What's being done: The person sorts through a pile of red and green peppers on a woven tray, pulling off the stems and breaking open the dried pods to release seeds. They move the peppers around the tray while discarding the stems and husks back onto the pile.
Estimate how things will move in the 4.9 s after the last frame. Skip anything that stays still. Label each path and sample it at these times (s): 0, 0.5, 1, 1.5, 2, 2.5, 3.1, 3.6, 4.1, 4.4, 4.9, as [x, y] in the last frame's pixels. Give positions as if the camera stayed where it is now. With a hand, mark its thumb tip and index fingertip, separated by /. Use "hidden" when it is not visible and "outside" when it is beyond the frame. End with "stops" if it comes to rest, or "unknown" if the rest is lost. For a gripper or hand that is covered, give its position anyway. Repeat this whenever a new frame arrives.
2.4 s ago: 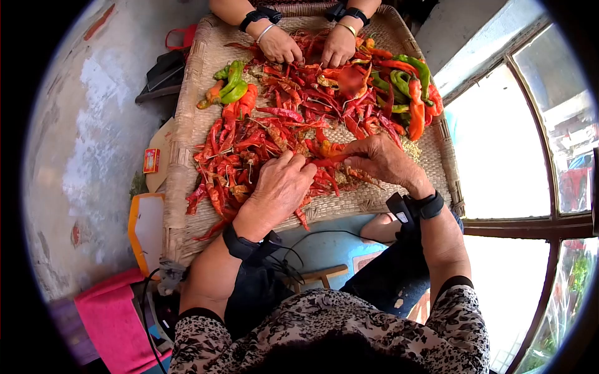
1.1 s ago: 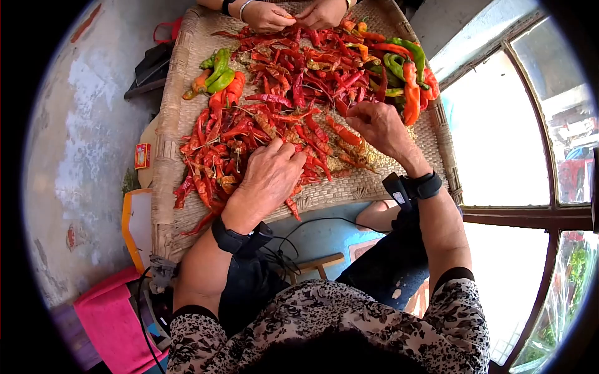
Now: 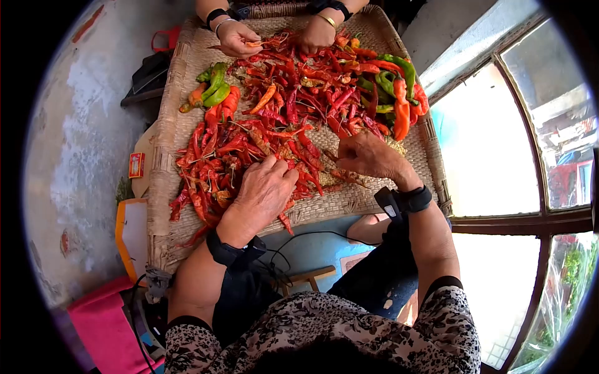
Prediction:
slender orange pepper: [264, 98] [264, 98] [283, 96] [286, 106] [289, 118] [294, 133] [299, 134] [301, 135] [299, 157] [300, 146] [305, 152]
bunch of dried red peppers: [292, 108] [292, 108] [290, 103] [325, 167] [318, 167] [312, 177] [312, 177] [312, 177] hidden hidden hidden
left hand: [287, 184]/[288, 174] [288, 183]/[286, 176] [285, 186]/[286, 175] [286, 184]/[284, 179] [302, 166]/[299, 139] [287, 151]/[278, 157] [292, 154]/[289, 158] [295, 157]/[289, 164] [305, 179]/[304, 159] [297, 166]/[293, 163] [304, 171]/[299, 171]
right hand: [338, 162]/[345, 157] [302, 146]/[290, 124] [275, 126]/[264, 116] [330, 157]/[318, 145] [327, 143]/[312, 139] [350, 125]/[355, 129] [325, 155]/[316, 134] [318, 143]/[321, 152] [313, 180]/[316, 187] [337, 151]/[336, 158] [311, 156]/[310, 156]

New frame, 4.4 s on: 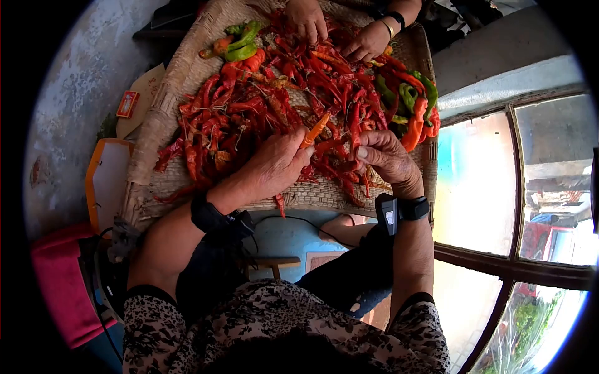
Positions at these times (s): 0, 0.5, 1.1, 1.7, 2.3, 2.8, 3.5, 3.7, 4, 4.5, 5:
slender orange pepper: [316, 129] [322, 137] [333, 141] hidden hidden hidden hidden hidden hidden hidden hidden
left hand: [310, 149]/[305, 144] [319, 155]/[310, 154] [316, 161]/[318, 143] [294, 216]/[305, 199] [289, 189]/[287, 186] [292, 184]/[287, 179] [287, 164]/[286, 161] [293, 148]/[297, 142] [299, 143]/[304, 131] [308, 143]/[303, 136] [309, 140]/[304, 134]
right hand: [358, 146]/[353, 152] [330, 142]/[325, 142] [331, 137]/[326, 134] [339, 149]/[342, 140] [384, 95]/[379, 95] [342, 141]/[350, 133] [356, 126]/[351, 127] [353, 128]/[356, 113] [336, 134]/[340, 123] [306, 150]/[313, 136] [326, 133]/[324, 128]

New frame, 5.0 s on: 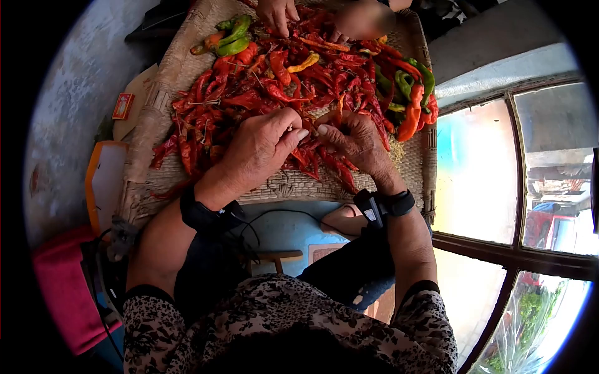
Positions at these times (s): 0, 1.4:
left hand: [303, 130]/[297, 124] [298, 120]/[298, 108]
right hand: [321, 122]/[319, 118] [337, 148]/[339, 144]

